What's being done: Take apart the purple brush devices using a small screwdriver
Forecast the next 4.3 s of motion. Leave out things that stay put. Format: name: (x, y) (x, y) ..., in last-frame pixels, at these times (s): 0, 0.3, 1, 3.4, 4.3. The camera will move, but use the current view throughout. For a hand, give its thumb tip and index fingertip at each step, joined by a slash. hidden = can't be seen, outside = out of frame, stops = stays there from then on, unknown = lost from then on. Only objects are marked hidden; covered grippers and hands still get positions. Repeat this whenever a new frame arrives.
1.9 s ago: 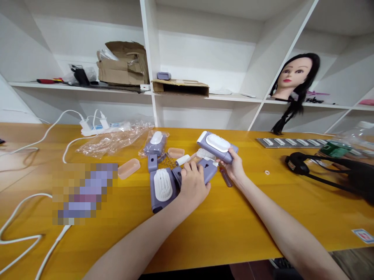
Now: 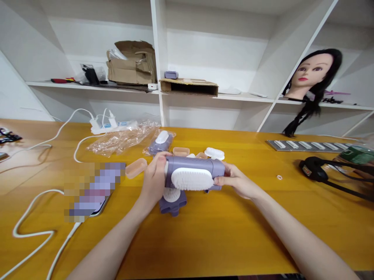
purple brush device with white bristles: (192, 173) (190, 168) (189, 226) (161, 182) (193, 228)
white roller: (167, 168) (161, 162) (219, 195) (167, 141) (215, 195)
purple end cap: (218, 170) (220, 168) (160, 252) (154, 216) (171, 255)
right hand: (214, 180)/(208, 170) (213, 177)/(209, 162) (219, 171)/(207, 174) (189, 195)/(184, 193) (204, 182)/(206, 189)

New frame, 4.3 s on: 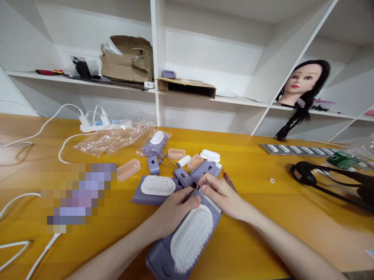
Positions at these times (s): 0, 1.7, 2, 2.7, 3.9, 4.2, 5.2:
purple brush device with white bristles: (187, 235) hidden (170, 204) (180, 240) (186, 189) (184, 188) (192, 171)
white roller: (210, 199) (210, 198) (224, 192) (223, 190) stops
purple end cap: (163, 265) hidden (167, 242) (152, 267) (194, 215) (195, 213) (202, 198)
right hand: (200, 186)/(201, 193) (211, 208)/(209, 194) (220, 192)/(222, 183) (218, 178)/(219, 179) (196, 215)/(190, 182) (196, 214)/(191, 182) (196, 204)/(205, 175)

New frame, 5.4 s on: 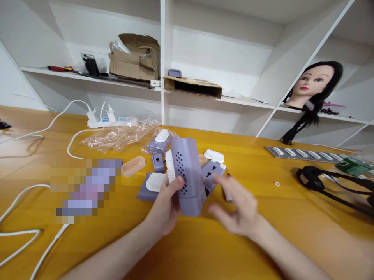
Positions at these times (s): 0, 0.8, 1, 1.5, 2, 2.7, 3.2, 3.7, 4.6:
purple brush device with white bristles: (186, 174) (180, 163) (178, 165) (178, 164) (181, 167) (186, 166) (190, 165) (192, 166) (178, 156)
small red-handled screwdriver: (234, 176) (233, 156) (215, 203) (209, 204) (209, 208) (205, 204) (205, 202) (198, 210) (218, 205)
purple end cap: (191, 205) (182, 190) (179, 193) (180, 194) (184, 197) (188, 197) (187, 196) (190, 202) (179, 188)
left hand: (185, 175)/(186, 164) (167, 160)/(186, 158) (165, 161)/(184, 159) (162, 164)/(179, 160) (169, 174)/(176, 167) (178, 171)/(179, 169) (181, 173)/(186, 167) (184, 172)/(186, 171) (162, 157)/(186, 160)
right hand: (206, 203)/(204, 179) (237, 166)/(231, 163) (225, 203)/(214, 194) (219, 212)/(214, 208) (218, 212)/(221, 222) (212, 208)/(216, 219) (212, 202)/(217, 216) (201, 215)/(202, 210) (226, 202)/(220, 208)

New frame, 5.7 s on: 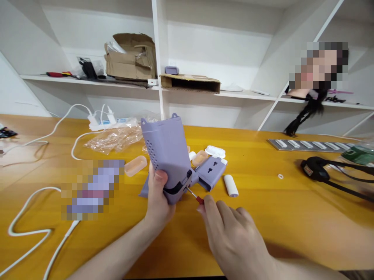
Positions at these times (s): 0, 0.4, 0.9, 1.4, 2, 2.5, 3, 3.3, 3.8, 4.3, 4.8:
purple brush device with white bristles: (167, 154) (171, 154) (181, 155) (199, 166) (201, 168) (224, 170) (242, 161) (245, 162) (244, 164) (243, 166) (235, 172)
small red-handled screwdriver: (198, 198) (198, 198) (241, 168) (237, 183) (246, 190) (246, 190) (246, 190) (246, 190) (246, 190) (246, 190) hidden
purple end cap: (179, 191) (180, 188) (181, 193) (189, 203) (190, 204) (197, 213) (195, 212) (184, 196) (168, 184) (155, 175) (144, 167)
left hand: (158, 166)/(166, 154) (162, 164)/(168, 154) (165, 156)/(187, 156) (186, 166)/(203, 171) (186, 168)/(203, 175) (199, 178)/(213, 179) (203, 190)/(213, 194) (192, 173)/(200, 177) (165, 154)/(167, 160) (160, 152)/(162, 153) (179, 158)/(184, 162)
right hand: (205, 208)/(205, 202) (206, 205)/(206, 208) (244, 171)/(245, 175) (235, 168)/(238, 169) (234, 156)/(235, 153) (240, 157)/(232, 154) (251, 150)/(245, 150) (252, 152)/(246, 151) (250, 151)/(246, 152) (250, 153)/(247, 151) (250, 156)/(242, 153)

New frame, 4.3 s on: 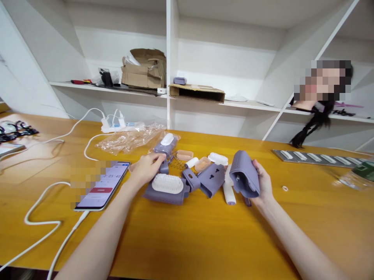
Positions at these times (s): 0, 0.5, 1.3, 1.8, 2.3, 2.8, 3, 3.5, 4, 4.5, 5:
purple brush device with white bristles: (244, 174) (236, 179) (203, 184) (192, 171) (211, 175) (208, 176) (211, 175) (205, 176) (213, 177) (210, 193) (208, 186)
purple end cap: (159, 177) (149, 169) stops
left hand: (165, 156)/(166, 157) (182, 161)/(187, 166) (184, 166)/(190, 161) (180, 163)/(192, 166) (191, 177)/(188, 157) (195, 186)/(196, 159) (195, 180)/(193, 158) (182, 163)/(189, 163) (206, 188)/(201, 162) (194, 175)/(196, 166) (198, 189)/(198, 170)
right hand: (252, 161)/(249, 160) (251, 164)/(244, 161) (217, 205)/(228, 167) (219, 207)/(223, 170) (224, 186)/(220, 163) (231, 182)/(215, 177) (227, 183)/(222, 165) (230, 191)/(228, 165) (219, 200)/(213, 189) (236, 196)/(216, 161) (223, 210)/(216, 168)

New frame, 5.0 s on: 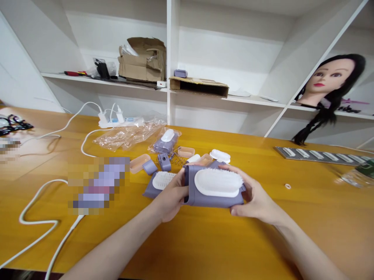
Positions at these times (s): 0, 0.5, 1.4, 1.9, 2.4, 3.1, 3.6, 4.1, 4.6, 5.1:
purple brush device with white bristles: (213, 186) (212, 194) (210, 188) (213, 197) (214, 197) (214, 198) (213, 200) (209, 193) (220, 185) (208, 197)
left hand: (203, 189)/(202, 169) (206, 192)/(209, 168) (202, 181)/(205, 166) (202, 192)/(206, 175) (203, 187)/(210, 177) (203, 189)/(211, 177) (202, 187)/(210, 176) (205, 183)/(208, 170) (204, 185)/(207, 162) (207, 190)/(203, 169)
right hand: (229, 211)/(221, 167) (230, 221)/(218, 171) (227, 198)/(218, 174) (224, 205)/(223, 186) (222, 211)/(216, 185) (222, 205)/(219, 185) (224, 209)/(221, 178) (225, 202)/(220, 176) (233, 196)/(231, 182) (213, 200)/(212, 191)

